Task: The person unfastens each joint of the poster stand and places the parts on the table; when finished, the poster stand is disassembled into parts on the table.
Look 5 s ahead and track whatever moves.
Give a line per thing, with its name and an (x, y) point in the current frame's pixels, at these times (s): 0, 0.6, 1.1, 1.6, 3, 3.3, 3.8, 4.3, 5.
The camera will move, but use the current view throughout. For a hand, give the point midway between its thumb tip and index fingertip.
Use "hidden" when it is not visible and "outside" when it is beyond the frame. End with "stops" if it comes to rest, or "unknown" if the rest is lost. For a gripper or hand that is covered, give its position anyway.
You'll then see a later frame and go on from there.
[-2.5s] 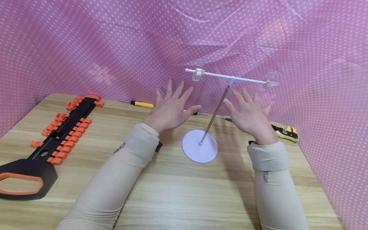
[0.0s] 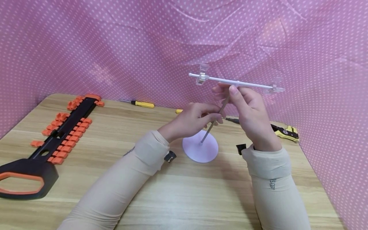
white crossbar with clear clips: (237, 82) (236, 83) (236, 82) (235, 82) (242, 79) (243, 78) (245, 77) stops
right hand: (220, 88) (220, 89) (222, 90) (223, 90) (228, 86) (229, 85) (231, 84) stops

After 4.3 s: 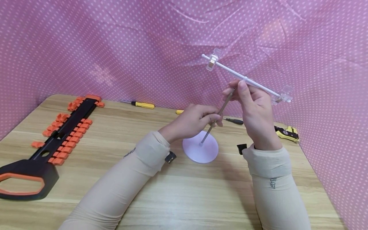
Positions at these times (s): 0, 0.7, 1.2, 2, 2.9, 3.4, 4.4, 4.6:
white crossbar with clear clips: (246, 78) (247, 77) (247, 77) (249, 77) stops

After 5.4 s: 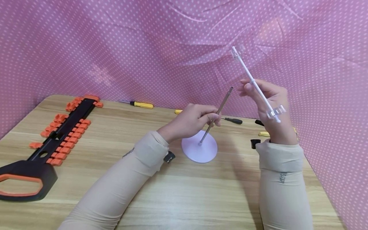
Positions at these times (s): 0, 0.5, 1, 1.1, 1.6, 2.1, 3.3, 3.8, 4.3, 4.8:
white crossbar with clear clips: (254, 81) (256, 83) (253, 88) (251, 88) (248, 91) (247, 91) (238, 99) (236, 103) (235, 105) (234, 107)
right hand: (239, 84) (244, 87) (241, 91) (240, 92) (239, 94) (239, 95) (232, 102) (231, 105) (231, 107) (229, 110)

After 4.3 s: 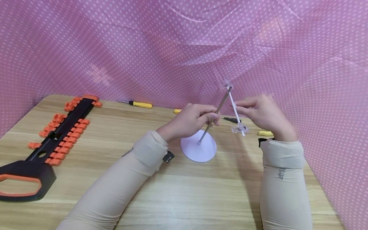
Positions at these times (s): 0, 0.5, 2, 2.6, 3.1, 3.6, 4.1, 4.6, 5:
white crossbar with clear clips: (234, 105) (233, 107) (231, 117) (229, 119) (227, 122) (227, 123) (226, 125) (224, 127) (222, 129)
right hand: (230, 108) (228, 110) (226, 119) (225, 122) (224, 124) (224, 126) (224, 126) (222, 128) (220, 130)

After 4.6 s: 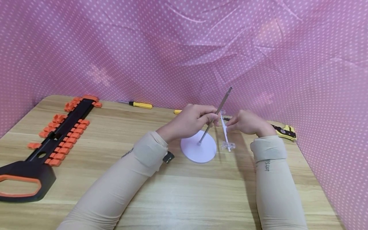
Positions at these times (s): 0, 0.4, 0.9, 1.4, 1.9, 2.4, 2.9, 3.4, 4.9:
white crossbar with clear clips: (224, 127) (222, 129) (221, 131) (220, 134) stops
right hand: (222, 129) (220, 131) (219, 132) (218, 135) (218, 136) (219, 136) (217, 124) (223, 91) (219, 96)

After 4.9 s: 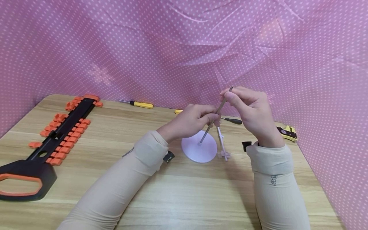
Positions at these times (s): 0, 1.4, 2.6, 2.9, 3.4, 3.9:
thin metal rod: (217, 114) (216, 114) (216, 114) (215, 114) (216, 113) (224, 108)
left hand: (216, 120) (198, 146) stops
right hand: (221, 96) (219, 97) (219, 96) (219, 96) (221, 94) (233, 86)

